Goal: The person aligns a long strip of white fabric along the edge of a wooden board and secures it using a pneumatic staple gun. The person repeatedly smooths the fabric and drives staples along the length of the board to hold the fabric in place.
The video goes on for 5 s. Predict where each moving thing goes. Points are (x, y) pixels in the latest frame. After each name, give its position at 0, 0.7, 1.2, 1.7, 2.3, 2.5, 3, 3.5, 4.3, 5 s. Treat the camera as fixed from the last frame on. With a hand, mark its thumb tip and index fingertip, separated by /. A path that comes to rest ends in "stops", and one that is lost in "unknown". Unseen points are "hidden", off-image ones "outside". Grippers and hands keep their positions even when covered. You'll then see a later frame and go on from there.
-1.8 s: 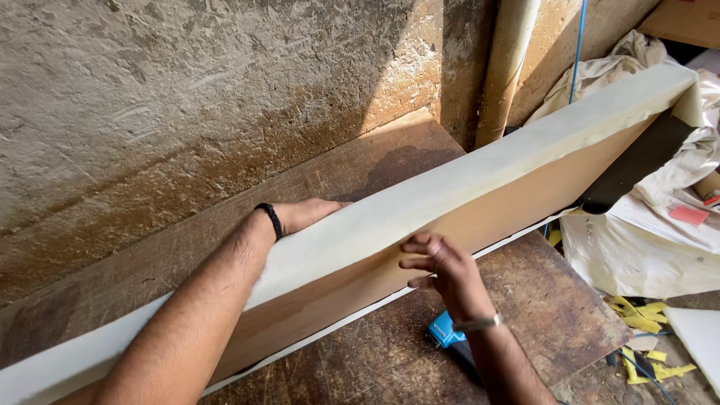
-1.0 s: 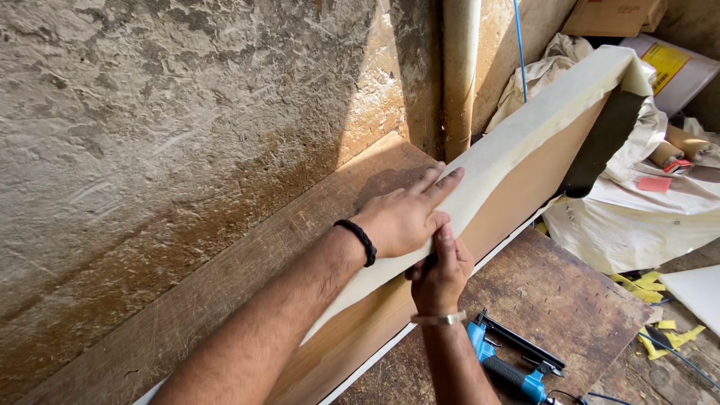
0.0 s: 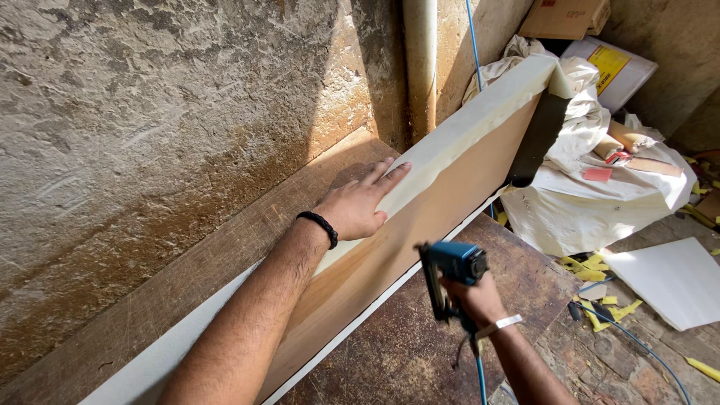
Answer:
blue pneumatic staple gun: (452, 276) (443, 245) (424, 348) (421, 356) (421, 356) (421, 356) (421, 356) (421, 356) (413, 338) (380, 287)
long white fabric strip: (388, 197) (384, 208) (293, 270) (251, 306) (299, 273) (313, 271) (326, 255) (314, 261) (328, 233) (327, 236)
long wooden board: (388, 250) (380, 273) (317, 319) (274, 350) (299, 319) (312, 317) (322, 307) (309, 308) (327, 292) (320, 304)
left hand: (381, 215)/(411, 164) (365, 225)/(418, 165) (254, 319)/(244, 272) (189, 317)/(206, 327) (349, 217)/(358, 185) (351, 220)/(361, 188) (367, 190)/(376, 171) (335, 240)/(345, 196) (332, 247)/(348, 195) (317, 255)/(354, 195)
right hand: (448, 286)/(449, 273) (430, 257)/(435, 240) (407, 369)/(419, 342) (323, 257)/(322, 284) (337, 255)/(323, 264) (384, 228)/(369, 227) (379, 238)/(366, 230) (368, 228)/(349, 230) (405, 347)/(415, 331) (376, 293)/(378, 276)

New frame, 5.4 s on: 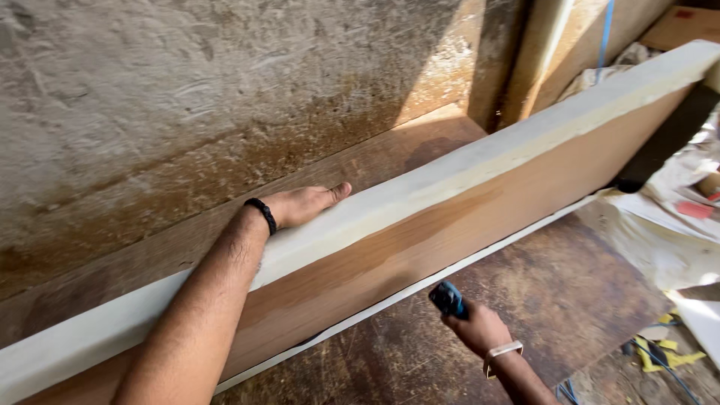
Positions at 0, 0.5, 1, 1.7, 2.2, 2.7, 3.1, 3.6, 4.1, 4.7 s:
blue pneumatic staple gun: (450, 304) (421, 322) (421, 322) (421, 322) (447, 344) (462, 294) (472, 234) (398, 266) (335, 311) (321, 388)
long white fabric strip: (349, 223) (334, 230) (361, 226) (380, 208) (375, 202) (377, 199) (383, 200) (331, 221) (262, 238) (256, 242)
long wooden board: (366, 268) (343, 280) (360, 273) (368, 267) (383, 257) (381, 256) (388, 260) (342, 283) (269, 298) (271, 301)
left hand: (350, 189)/(342, 202) (306, 218)/(304, 237) (408, 177)/(417, 164) (388, 199)/(390, 164) (381, 218)/(401, 171) (385, 214)/(402, 166) (380, 228)/(404, 174) (296, 218)/(295, 212) (286, 206)/(288, 219) (291, 209)/(293, 223)
right hand: (446, 319)/(458, 311) (412, 210)/(405, 232) (408, 219)/(398, 229) (394, 211)/(388, 225) (440, 367)/(448, 327) (457, 303)/(460, 295) (454, 255)/(454, 229) (389, 289)/(401, 286) (329, 336)/(343, 332) (309, 386)/(318, 362)

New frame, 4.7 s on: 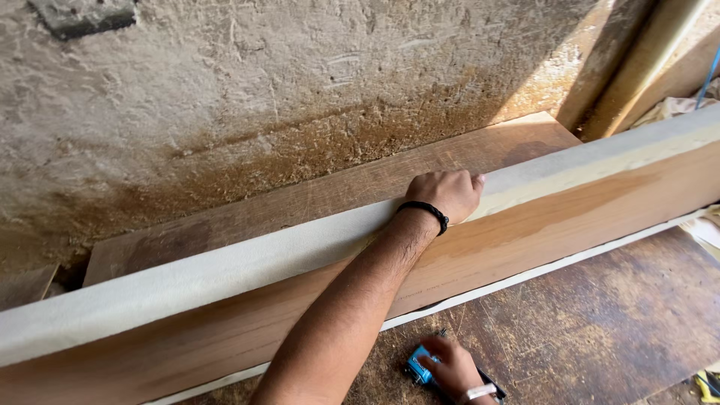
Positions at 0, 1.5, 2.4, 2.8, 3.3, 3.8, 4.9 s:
blue pneumatic staple gun: (433, 366) (405, 342) (400, 348) (354, 327) (394, 387) (372, 386) (372, 386)
long white fabric strip: (428, 208) (381, 244) (364, 234) (367, 238) (365, 231) (399, 237) (403, 246)
long wooden board: (439, 264) (390, 276) (366, 292) (388, 293) (369, 291) (375, 299) (367, 300)
left hand: (482, 178)/(463, 195) (325, 270)/(351, 226) (319, 270)/(342, 213) (312, 280)/(347, 217) (316, 246)/(322, 222) (355, 223)/(356, 230) (444, 215)/(457, 190)
right hand: (423, 362)/(426, 341) (360, 283)/(352, 296) (396, 380)/(403, 364) (372, 355)/(376, 299) (389, 383)/(401, 356) (465, 238)/(445, 231) (453, 253)/(440, 237)

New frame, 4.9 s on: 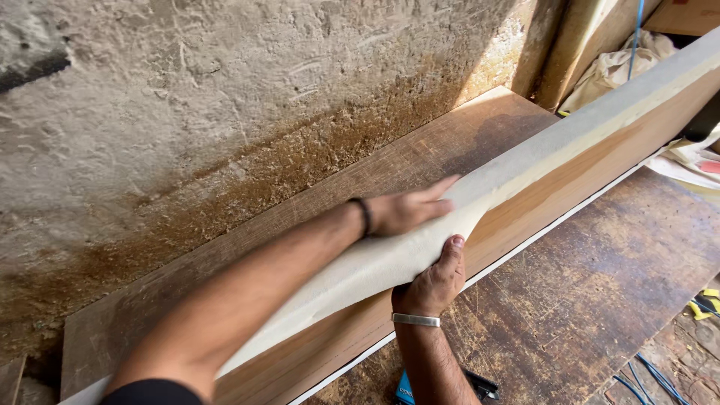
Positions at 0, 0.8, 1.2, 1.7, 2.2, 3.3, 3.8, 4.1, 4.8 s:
blue pneumatic staple gun: (411, 389) (411, 389) (411, 389) (444, 363) (535, 303) (401, 370) (444, 332) (463, 320) (411, 403)
long white fabric strip: (411, 245) (423, 236) (431, 213) (436, 212) (442, 211) (407, 231) (413, 230) (412, 228) (363, 250)
long wooden board: (388, 309) (387, 307) (430, 270) (434, 274) (438, 279) (434, 279) (445, 266) (445, 256) (393, 305)
left hand: (447, 204)/(449, 177) (438, 227)/(436, 184) (420, 233)/(446, 178) (428, 236)/(452, 180) (424, 246)/(452, 184) (381, 252)/(388, 212) (379, 253)/(389, 215) (378, 254)/(386, 218) (230, 338)/(197, 305)
right hand: (464, 241)/(446, 228) (457, 237)/(435, 225) (402, 312)/(414, 317) (433, 359)/(437, 350) (493, 268)/(500, 247) (386, 339)/(389, 329) (428, 318)/(435, 302) (441, 311)/(445, 294) outside/(400, 388)

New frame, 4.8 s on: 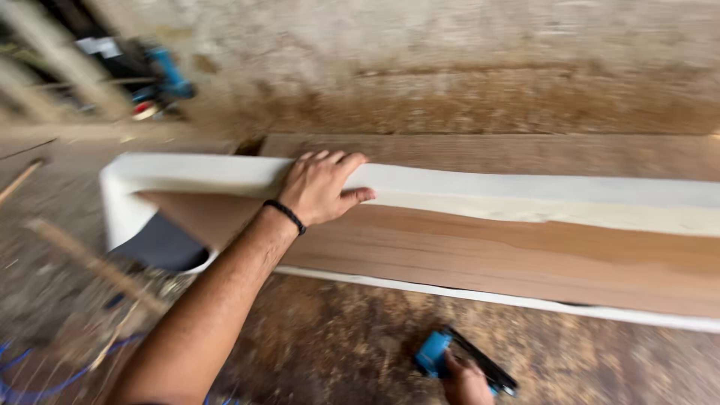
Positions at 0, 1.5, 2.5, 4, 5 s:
blue pneumatic staple gun: (452, 358) (248, 291) (248, 291) (195, 247) (79, 228)
long white fabric strip: (518, 197) (293, 180) (272, 179) (305, 169) (273, 171)
long wooden board: (512, 259) (284, 230) (263, 228) (300, 230) (269, 233)
left hand: (376, 193)/(363, 160) (213, 148)/(207, 170) (218, 179)/(235, 154) (226, 198)/(242, 145) (205, 143)/(243, 143)
right hand: (444, 376)/(445, 345) (235, 180)/(226, 205) (216, 193)/(221, 202) (262, 277)/(281, 263) (195, 258)/(210, 222)

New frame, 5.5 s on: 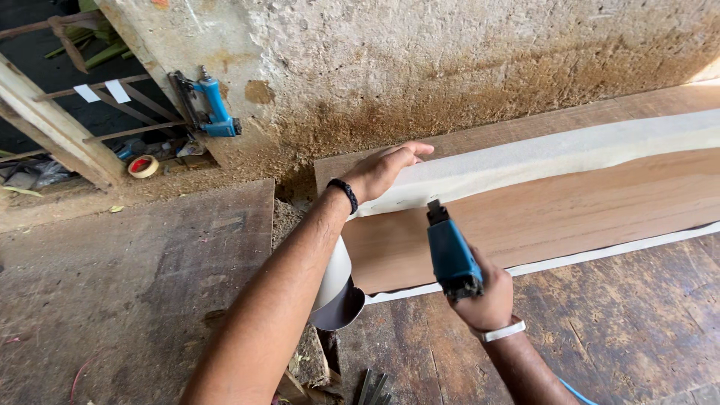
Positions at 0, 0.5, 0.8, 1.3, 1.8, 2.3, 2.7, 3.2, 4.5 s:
blue pneumatic staple gun: (452, 253) (482, 268) (476, 254) (479, 251) (466, 241) (471, 255) (484, 326) (525, 303) (525, 303)
long white fabric strip: (523, 161) (535, 158) (536, 154) (546, 152) (541, 153) (545, 150) (565, 151) (609, 149) (585, 158)
long wooden board: (534, 219) (545, 220) (545, 215) (554, 213) (548, 211) (552, 213) (562, 212) (619, 201) (606, 201)
left hand: (413, 154)/(430, 151) (411, 156)/(422, 155) (413, 155)/(416, 160) (417, 157)/(409, 173) (417, 160)/(411, 173) (416, 160)/(414, 168) (419, 161)/(410, 167) (453, 159)/(441, 173) (530, 179)/(559, 159)
right hand: (449, 281)/(463, 240) (450, 275)/(459, 272) (451, 263)/(456, 263) (449, 271)/(459, 277) (436, 261)/(447, 266) (446, 277)/(454, 281) (464, 345)/(472, 313) (593, 160)/(579, 169) (549, 181)/(536, 194)

